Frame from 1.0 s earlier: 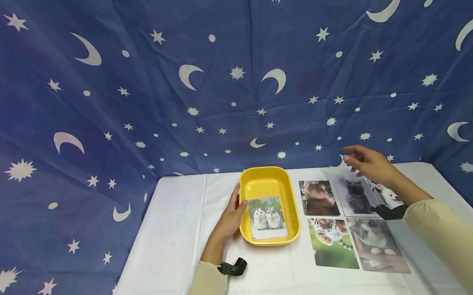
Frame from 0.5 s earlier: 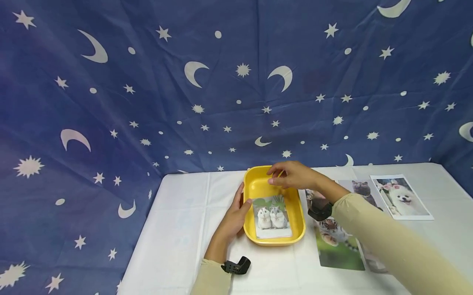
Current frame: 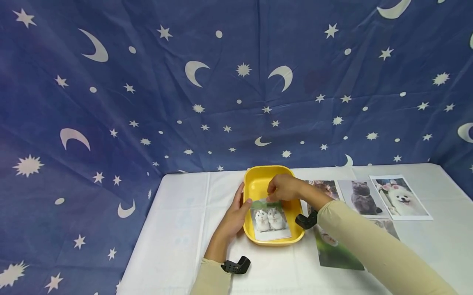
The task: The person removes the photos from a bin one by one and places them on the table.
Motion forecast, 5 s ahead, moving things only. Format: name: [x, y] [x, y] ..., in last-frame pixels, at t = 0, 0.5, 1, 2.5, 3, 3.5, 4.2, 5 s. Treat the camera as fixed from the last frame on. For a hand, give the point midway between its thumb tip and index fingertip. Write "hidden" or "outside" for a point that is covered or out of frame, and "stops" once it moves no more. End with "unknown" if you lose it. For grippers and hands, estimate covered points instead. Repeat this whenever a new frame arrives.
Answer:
photo of two hamsters: [270, 220] [269, 218] [271, 219] [439, 252] [434, 251] [431, 248] stops
right hand: [266, 198] [270, 201] [273, 201] [429, 227] [425, 226] [414, 217] [278, 202] [257, 200]

